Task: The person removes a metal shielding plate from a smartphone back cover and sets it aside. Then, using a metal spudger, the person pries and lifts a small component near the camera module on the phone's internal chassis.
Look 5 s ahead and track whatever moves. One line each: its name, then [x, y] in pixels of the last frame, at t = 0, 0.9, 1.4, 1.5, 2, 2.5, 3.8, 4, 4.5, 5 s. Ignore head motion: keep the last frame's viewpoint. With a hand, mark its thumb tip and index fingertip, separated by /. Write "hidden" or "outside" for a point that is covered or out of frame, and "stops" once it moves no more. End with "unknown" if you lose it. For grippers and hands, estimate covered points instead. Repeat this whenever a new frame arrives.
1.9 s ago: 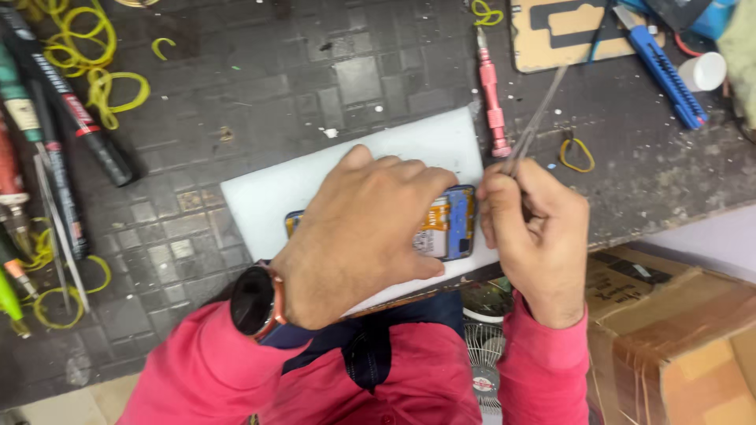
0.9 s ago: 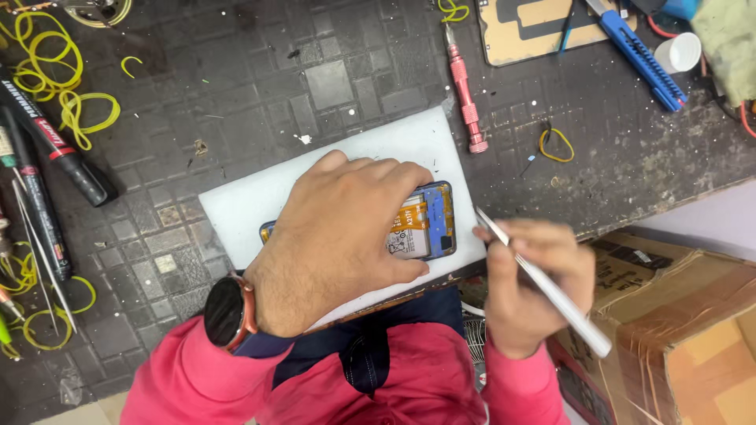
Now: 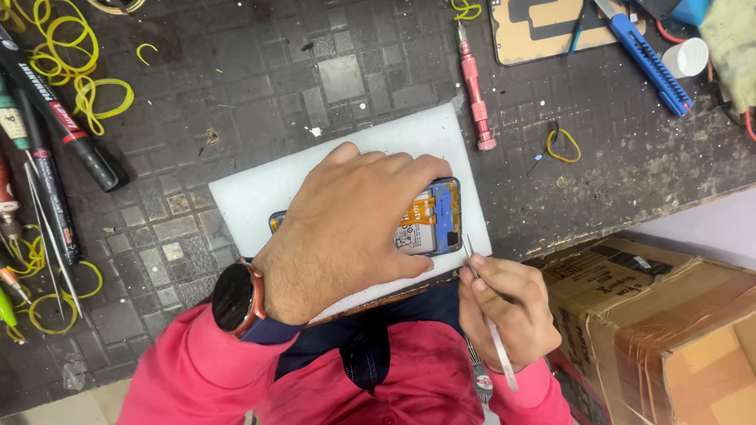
silver metal tweezers: [490, 316] [483, 317] [486, 318] [487, 315] [563, 312] [523, 278] [489, 283] [486, 282] [485, 280] [486, 275]
left hand: [427, 263]/[441, 179] [423, 266]/[428, 185] [421, 266]/[424, 187] [422, 267]/[426, 185] [422, 265]/[425, 178] [423, 264]/[426, 178] [426, 264]/[415, 177] [448, 255]/[413, 176] [440, 252]/[413, 179] [439, 249]/[415, 178]
right hand: [463, 266]/[475, 280] [456, 254]/[463, 270] [458, 250]/[462, 265] [461, 251]/[465, 260] [513, 277]/[535, 272] [514, 322]/[532, 249] [471, 263]/[478, 270] [468, 266]/[474, 275] [466, 264]/[477, 278] [468, 256]/[480, 272]

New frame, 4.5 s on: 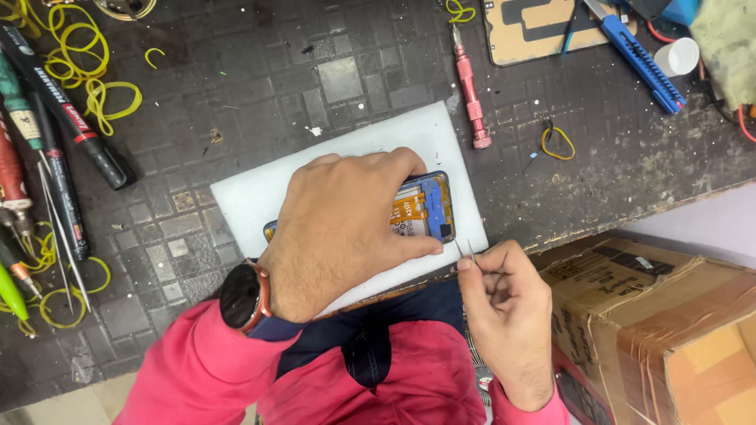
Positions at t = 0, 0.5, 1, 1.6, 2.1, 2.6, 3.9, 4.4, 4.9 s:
silver metal tweezers: [482, 279] [483, 274] [478, 267] [486, 253] [485, 273] [483, 270] [506, 240] [507, 238] [498, 239]
right hand: [463, 264]/[474, 277] [464, 254]/[477, 271] [462, 246]/[477, 263] [466, 229]/[479, 234] [464, 254]/[474, 244] [466, 246]/[472, 238] [487, 249]/[486, 226] [486, 245]/[487, 225] [493, 246]/[483, 227]

